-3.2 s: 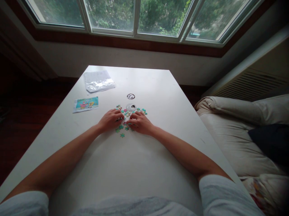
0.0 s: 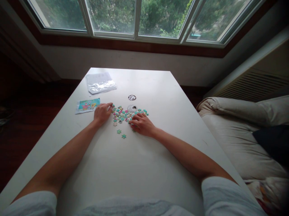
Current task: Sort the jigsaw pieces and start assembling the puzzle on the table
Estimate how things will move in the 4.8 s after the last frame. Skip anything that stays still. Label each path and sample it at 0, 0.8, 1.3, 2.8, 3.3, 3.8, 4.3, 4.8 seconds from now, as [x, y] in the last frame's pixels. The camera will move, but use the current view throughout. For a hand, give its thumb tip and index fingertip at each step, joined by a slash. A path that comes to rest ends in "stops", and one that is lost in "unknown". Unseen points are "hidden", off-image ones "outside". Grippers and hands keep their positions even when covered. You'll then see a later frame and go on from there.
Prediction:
left hand: [112, 107]/[112, 104] [115, 125]/[115, 126] [116, 125]/[118, 126] [118, 126]/[120, 126] [117, 124]/[117, 126] [116, 120]/[116, 121] [115, 123]/[117, 123] [117, 123]/[117, 124]
right hand: [132, 126]/[130, 124] [127, 136]/[126, 134] [128, 133]/[127, 133] [130, 128]/[128, 125] stops

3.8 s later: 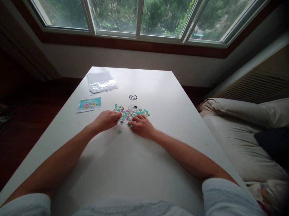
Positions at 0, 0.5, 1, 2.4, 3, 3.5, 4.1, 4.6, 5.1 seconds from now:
left hand: [117, 119]/[117, 121] [116, 122]/[118, 123] [118, 122]/[118, 123] [124, 125]/[121, 125] [126, 122]/[129, 117] stops
right hand: [131, 128]/[129, 125] [131, 128]/[129, 124] [131, 128]/[129, 124] [134, 123]/[132, 120] [135, 120]/[134, 118] [135, 120]/[133, 118] [129, 114]/[128, 112] [129, 113]/[130, 113] [140, 104]/[140, 105]

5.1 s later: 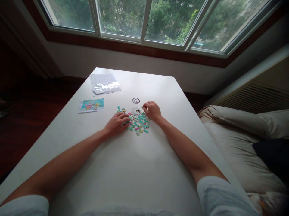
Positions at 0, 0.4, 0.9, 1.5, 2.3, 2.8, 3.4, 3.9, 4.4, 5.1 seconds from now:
left hand: [129, 124]/[132, 121] [130, 124]/[132, 120] [131, 128]/[135, 122] [139, 142]/[145, 132] [140, 139]/[146, 130] [139, 142]/[145, 133] [138, 139]/[144, 131] [138, 141]/[145, 131] [138, 142]/[145, 133] [138, 138]/[143, 129]
right hand: [144, 108]/[143, 109] [145, 110]/[145, 111] [145, 111]/[144, 111] [145, 111]/[144, 111] [147, 128]/[146, 125] [148, 129]/[148, 125] [146, 130]/[146, 128] [147, 129]/[146, 128] [150, 124]/[149, 125] [149, 125]/[149, 122]

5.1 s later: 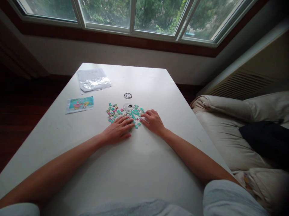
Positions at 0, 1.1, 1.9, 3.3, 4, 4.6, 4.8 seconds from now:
pile of small colorful jigsaw pieces: [126, 115] [127, 119] stops
left hand: [131, 135]/[136, 125] [120, 119]/[122, 108] [125, 122]/[126, 109] [125, 133]/[129, 131] [115, 113]/[110, 117] [115, 114]/[115, 115] [117, 115]/[117, 117]
right hand: [141, 120]/[141, 117] [132, 118]/[132, 108] [131, 121]/[130, 109] [135, 118]/[133, 109] [135, 115]/[134, 117] stops

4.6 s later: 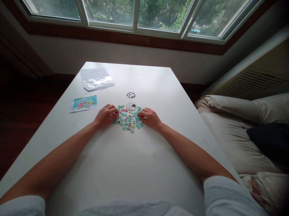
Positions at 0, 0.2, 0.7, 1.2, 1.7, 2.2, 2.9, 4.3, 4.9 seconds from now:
left hand: [119, 114]/[119, 115] [120, 115]/[121, 116] [124, 122]/[122, 124] [116, 111]/[115, 115] [120, 114]/[123, 110] [121, 114]/[124, 113] [123, 115]/[126, 113] [122, 116]/[125, 116] [122, 118]/[126, 120]
right hand: [139, 116]/[138, 118] [138, 117]/[137, 118] [130, 116]/[130, 116] [129, 115]/[129, 115] [130, 116]/[130, 115] [130, 116]/[130, 116] [133, 111]/[129, 109] [135, 110]/[132, 107] [133, 111]/[131, 110]

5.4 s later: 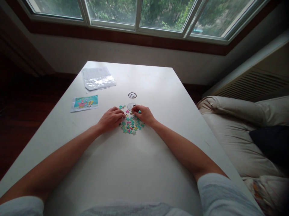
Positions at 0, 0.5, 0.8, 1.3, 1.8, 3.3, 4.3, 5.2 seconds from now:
pile of small colorful jigsaw pieces: [131, 122] [131, 123] [132, 123] [133, 123] [133, 124] [128, 119] [127, 118] [125, 116]
left hand: [123, 118]/[126, 119] [126, 121]/[130, 119] [128, 123]/[132, 120] [129, 125]/[133, 121] [128, 124]/[133, 121] [130, 146]/[138, 131] [126, 144]/[133, 129] [128, 131]/[131, 118]
right hand: [134, 113]/[132, 111] [133, 112]/[131, 111] [133, 113]/[130, 112] [131, 114]/[129, 114] [130, 115]/[130, 113] [137, 119]/[136, 114] [139, 122]/[139, 110] [136, 115]/[137, 106]

